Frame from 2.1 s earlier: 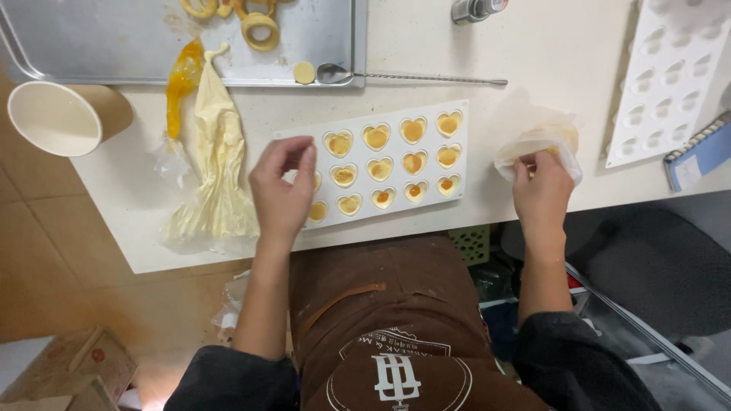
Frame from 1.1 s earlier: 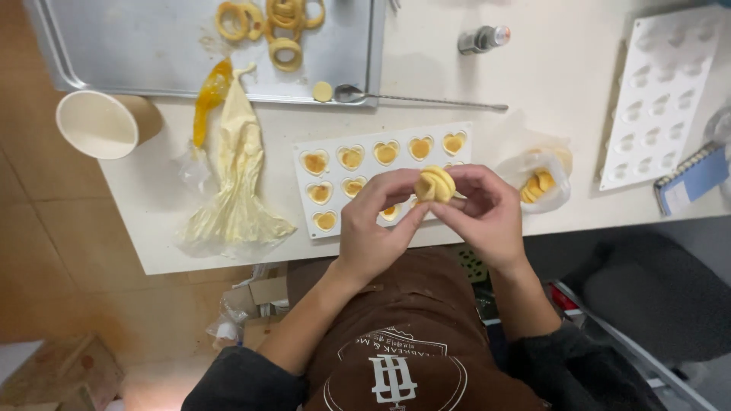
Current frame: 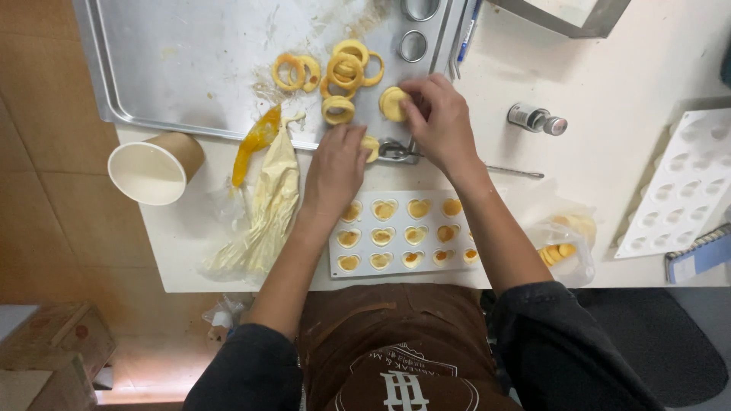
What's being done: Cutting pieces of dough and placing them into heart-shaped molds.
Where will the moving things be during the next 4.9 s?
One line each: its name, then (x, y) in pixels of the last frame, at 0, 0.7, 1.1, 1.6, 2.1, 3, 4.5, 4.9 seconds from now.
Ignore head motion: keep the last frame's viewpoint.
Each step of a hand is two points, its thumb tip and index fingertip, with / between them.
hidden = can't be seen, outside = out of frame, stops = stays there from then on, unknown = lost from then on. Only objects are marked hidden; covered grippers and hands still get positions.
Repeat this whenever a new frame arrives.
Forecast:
small metal ring cutter: (412, 46) (427, 52) (433, 95) (409, 105) (398, 102) (392, 114) (410, 134) (413, 111)
small dough disc: (370, 148) hidden hidden hidden hidden hidden (374, 118) (374, 118)
stack of small dough discs: hidden hidden hidden hidden hidden hidden (367, 133) (352, 138)
left hand: (366, 151)/(363, 128) (383, 128)/(390, 118) (393, 121)/(394, 100) (395, 125)/(393, 89) (387, 123)/(386, 87) (389, 131)/(383, 89) (376, 146)/(363, 121) (358, 151)/(353, 122)
right hand: (405, 103)/(402, 88) (421, 65)/(430, 36) (430, 114)/(432, 77) (406, 122)/(409, 92) (408, 71)/(413, 35) (394, 126)/(393, 102) (411, 137)/(401, 142) (421, 115)/(435, 112)

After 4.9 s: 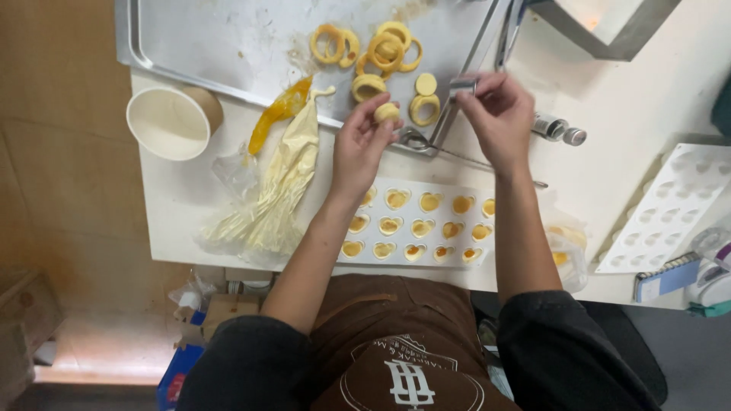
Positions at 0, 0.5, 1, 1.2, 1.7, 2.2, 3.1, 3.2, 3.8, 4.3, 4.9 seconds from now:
small metal ring cutter: (464, 88) (464, 37) (464, 37) (464, 37) hidden hidden hidden hidden hidden hidden hidden
small dough disc: (426, 83) (419, 84) (451, 187) (466, 250) (522, 331) (500, 300) (485, 294) (486, 296) (468, 291) (454, 266) (456, 262)
stack of small dough discs: (386, 114) (387, 139) (410, 191) (443, 239) (493, 306) (477, 300) (439, 288) (440, 289) (428, 288) (403, 279) (410, 292)
left hand: (391, 127)/(388, 98) (384, 151)/(386, 124) (409, 204)/(409, 171) (450, 260)/(444, 222) (496, 320)/(500, 300) (479, 306)/(483, 286) (470, 284)/(471, 270) (470, 284)/(472, 271) (459, 290)/(460, 274) (427, 275)/(430, 265) (413, 299)/(421, 273)
right hand: (461, 98)/(476, 96) (427, 86)/(420, 74) (437, 190)/(444, 176) (453, 239)/(459, 227) (490, 310)/(500, 299) (495, 286)/(490, 279) (474, 285)/(484, 278) (477, 283)/(485, 277) (461, 283)/(469, 269) (450, 262)/(455, 258) (451, 255)/(458, 256)

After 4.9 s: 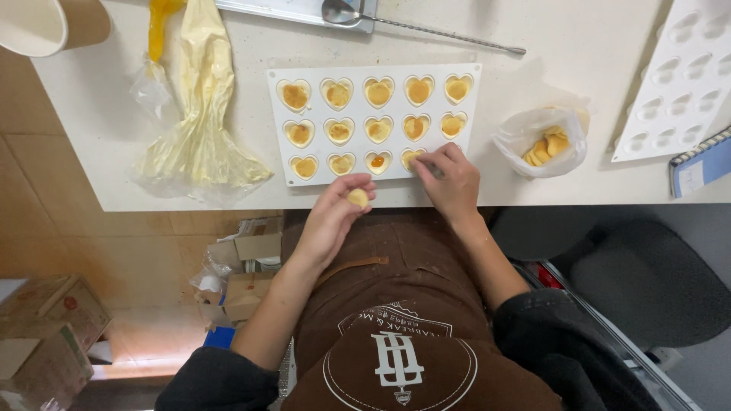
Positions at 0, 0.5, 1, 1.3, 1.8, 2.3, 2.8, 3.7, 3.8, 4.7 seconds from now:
clear plastic bag of dough discs: (543, 139) (543, 139) (543, 139) (543, 139) (543, 139) (543, 139) (543, 139) (543, 139) (556, 137) (601, 119)
stack of small dough discs: (358, 199) (398, 208) (401, 212) (404, 206) (402, 201) (367, 170) (374, 159) (373, 158) (372, 158) (350, 154)
left hand: (360, 204)/(369, 176) (400, 220)/(395, 196) (407, 227)/(401, 202) (402, 219)/(398, 195) (394, 210)/(396, 187) (365, 179)/(366, 168) (375, 169)/(375, 163) (367, 163)/(363, 164) (368, 164)/(363, 165) (230, 140)/(223, 132)
right hand: (413, 162)/(419, 159) (397, 222)/(398, 197) (407, 222)/(405, 206) (409, 214)/(408, 199) (417, 200)/(414, 192) (445, 165)/(447, 160) (442, 158)/(450, 153) (454, 151)/(455, 150) (485, 142)/(481, 141) (367, 91)/(365, 84)

